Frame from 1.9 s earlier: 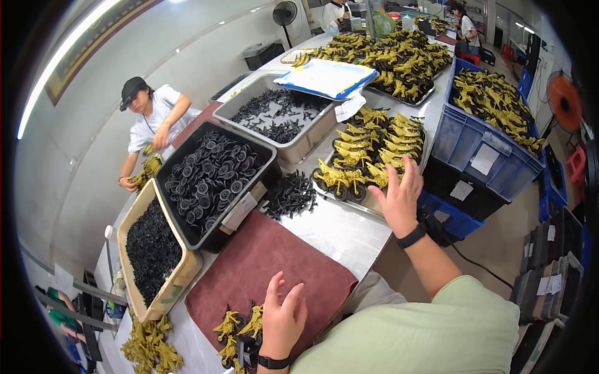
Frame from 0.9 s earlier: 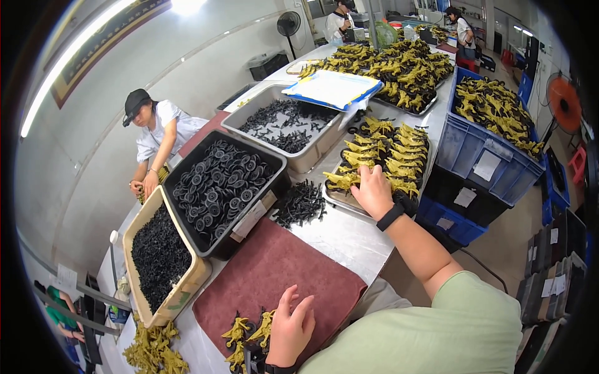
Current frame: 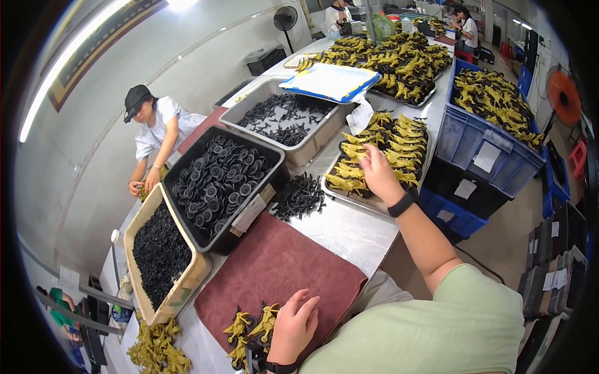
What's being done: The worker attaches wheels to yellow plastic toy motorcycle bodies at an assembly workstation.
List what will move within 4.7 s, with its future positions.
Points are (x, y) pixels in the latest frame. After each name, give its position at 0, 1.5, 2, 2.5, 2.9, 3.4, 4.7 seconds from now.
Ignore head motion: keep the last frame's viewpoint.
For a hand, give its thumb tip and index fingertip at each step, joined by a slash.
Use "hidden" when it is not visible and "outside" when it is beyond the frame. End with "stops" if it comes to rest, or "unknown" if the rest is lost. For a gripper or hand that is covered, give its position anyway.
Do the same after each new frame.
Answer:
yellow toy motorcycle: (266, 324) (266, 324) (266, 324) (266, 324) (279, 321) (382, 191) (377, 182)
left hand: (314, 313)/(316, 300) (320, 316)/(322, 306) (299, 321)/(299, 311) (263, 336)/(250, 322) (282, 339)/(261, 318) (287, 339)/(269, 319) (290, 318)/(278, 301)
right hand: (360, 160)/(365, 147) (347, 181)/(354, 179) (348, 178)/(356, 157) (283, 311)/(268, 299) (294, 315)/(279, 302) (394, 202)/(396, 184) (392, 193)/(387, 185)

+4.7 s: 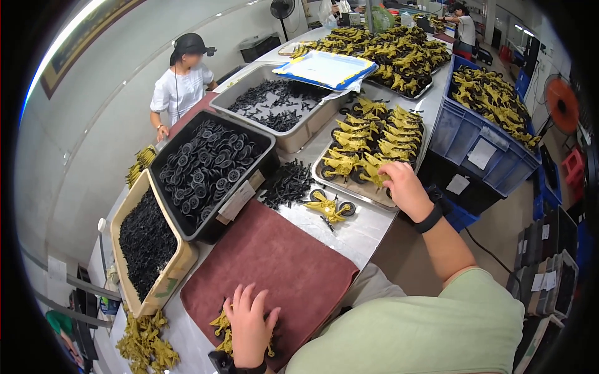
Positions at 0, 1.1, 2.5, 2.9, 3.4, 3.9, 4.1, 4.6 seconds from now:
yellow toy motorcycle: (328, 208) (357, 186) (366, 194) hidden hidden hidden hidden hidden
yellow toy motorcycle: (221, 322) (221, 322) (221, 322) (221, 321) (221, 320) (227, 316) (255, 341) (262, 347)
yellow toy motorcycle: (262, 338) (262, 338) (262, 338) (262, 338) (262, 338) (262, 338) (264, 347) (266, 355)
yellow toy motorcycle: (227, 343) (227, 343) (227, 343) (228, 341) (229, 340) (215, 362) (241, 363) (221, 363)
yellow toy motorcycle: hidden hidden (239, 365) (239, 365) (239, 365) (239, 365) (246, 370) (227, 369)
left hand: (278, 311)/(266, 293) (338, 184)/(353, 178) (368, 189)/(367, 174) (262, 235)/(262, 215) (238, 348)/(218, 331) (228, 371)/(208, 355) outside/(229, 358) (233, 367)/(215, 355)
right hand: (387, 184)/(381, 176) (380, 197)/(383, 172) (388, 199)/(392, 179) (371, 218)/(366, 209) (234, 304)/(232, 290) (241, 306)/(229, 291) (266, 331)/(246, 320) (274, 348)/(255, 330)

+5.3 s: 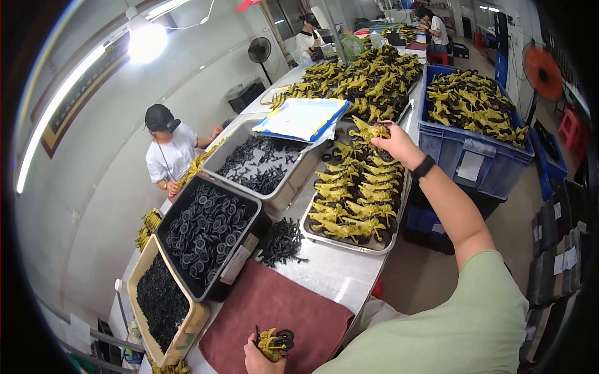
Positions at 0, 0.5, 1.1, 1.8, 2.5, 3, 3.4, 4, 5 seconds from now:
yellow toy motorcycle: (369, 132) (344, 142) (341, 147) (340, 157) hidden hidden hidden hidden hidden
yellow toy motorcycle: (369, 137) (344, 148) hidden hidden hidden hidden hidden hidden hidden
clear plastic bag with white label: (325, 136) (325, 136) (325, 136) (325, 136) (323, 152) hidden hidden hidden (322, 138)
right hand: (369, 141)/(373, 129) (346, 154)/(355, 141) (343, 140)/(347, 142) (346, 143)/(346, 140) (333, 140)/(335, 135) (328, 147)/(327, 149) (324, 152)/(324, 153) (323, 166)/(324, 163) (318, 164)/(326, 160)

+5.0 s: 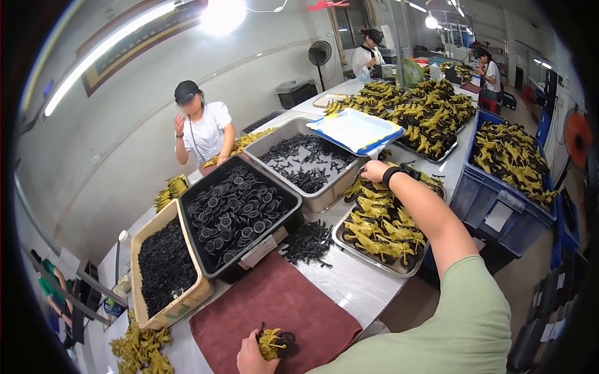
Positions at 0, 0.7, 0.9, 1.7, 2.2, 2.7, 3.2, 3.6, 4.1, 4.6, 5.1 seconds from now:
yellow toy motorcycle: (272, 343) (266, 349) (267, 346) (264, 348) (269, 343) (265, 350) (270, 353) (270, 344) (299, 320) (397, 161) (411, 163)
yellow toy motorcycle: (275, 350) (270, 355) (270, 353) (266, 355) (272, 350) (268, 357) (274, 359) (271, 351) (299, 329) (306, 326) (306, 326)
yellow toy motorcycle: (357, 187) (348, 190) (344, 197) (335, 199) (332, 202) (328, 201) (324, 200) (307, 328) (306, 315) (399, 158) (414, 159)
clear plastic bag with white label: (375, 152) (375, 152) (375, 152) (375, 152) (365, 173) (370, 169) stops
left hand: (272, 352)/(259, 332) (267, 358)/(253, 338) (269, 356)/(256, 336) (267, 358)/(253, 338) (270, 354)/(256, 333) (265, 359)/(252, 339) (269, 359)/(258, 342) (280, 355)/(245, 329) (302, 341)/(275, 310) (289, 334)/(282, 314) (339, 204)/(347, 193)
right hand: (361, 178)/(368, 176) (348, 185)/(349, 176) (346, 190)/(344, 180) (347, 193)/(337, 183) (364, 177)/(356, 172) (330, 211)/(331, 210) (338, 197)/(335, 191) (310, 323)/(309, 314) (306, 328)/(290, 289) (397, 165)/(412, 153) (414, 166)/(428, 158)

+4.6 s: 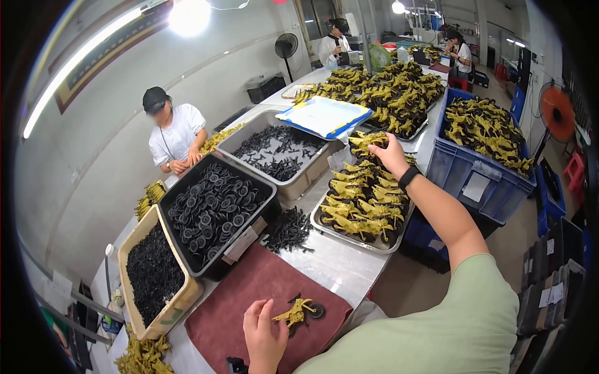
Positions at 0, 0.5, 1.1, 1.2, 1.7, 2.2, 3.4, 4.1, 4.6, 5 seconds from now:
yellow toy motorcycle: (369, 143) (383, 144) (379, 146) (378, 148) (376, 151) (378, 150) (365, 150) (368, 159) (368, 157) (361, 161)
yellow toy motorcycle: (371, 139) (385, 139) (381, 141) (380, 143) (378, 147) (380, 146) (368, 147) (369, 154) (370, 152) (364, 154)
clear plastic bag with white label: (341, 156) (341, 156) (336, 154) (331, 150) (308, 160) stops
left hand: (282, 323)/(272, 303) (315, 189)/(321, 177) (328, 150)/(325, 151) (319, 147)/(317, 148) (329, 142)/(324, 132) (310, 146)/(311, 143) (354, 156)/(351, 146) (369, 171)/(362, 161) (332, 183)/(330, 168) (300, 309)/(289, 291)
right hand: (369, 146)/(383, 134) (387, 146)/(400, 137) (383, 154)/(395, 138) (382, 155)/(394, 139) (382, 159)/(391, 142) (383, 156)/(393, 144) (376, 153)/(379, 147) (376, 162)/(381, 153) (379, 159)/(385, 147) (327, 286)/(322, 281)

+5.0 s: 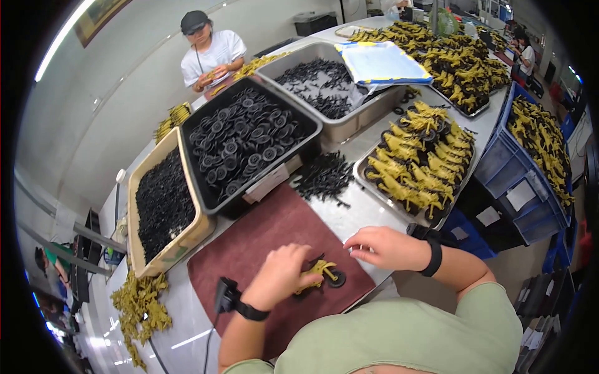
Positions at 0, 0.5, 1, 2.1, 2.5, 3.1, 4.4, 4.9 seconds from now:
yellow toy motorcycle: (316, 274) (315, 291) (323, 298) (303, 297) (309, 302) (313, 304) (419, 121) (412, 126)
left hand: (317, 273)/(310, 249) (312, 302)/(306, 289) (314, 302)/(311, 291) (313, 298)/(314, 288) (305, 294)/(322, 295) (332, 316)/(317, 288) (306, 299)/(303, 285) (299, 299)/(303, 293)
right hand: (355, 255)/(350, 247) (318, 305)/(308, 281) (322, 303)/(317, 288) (333, 279)/(315, 262) (344, 288)/(325, 273) (345, 298)/(331, 292) (409, 121)/(414, 112) (407, 131)/(414, 122)

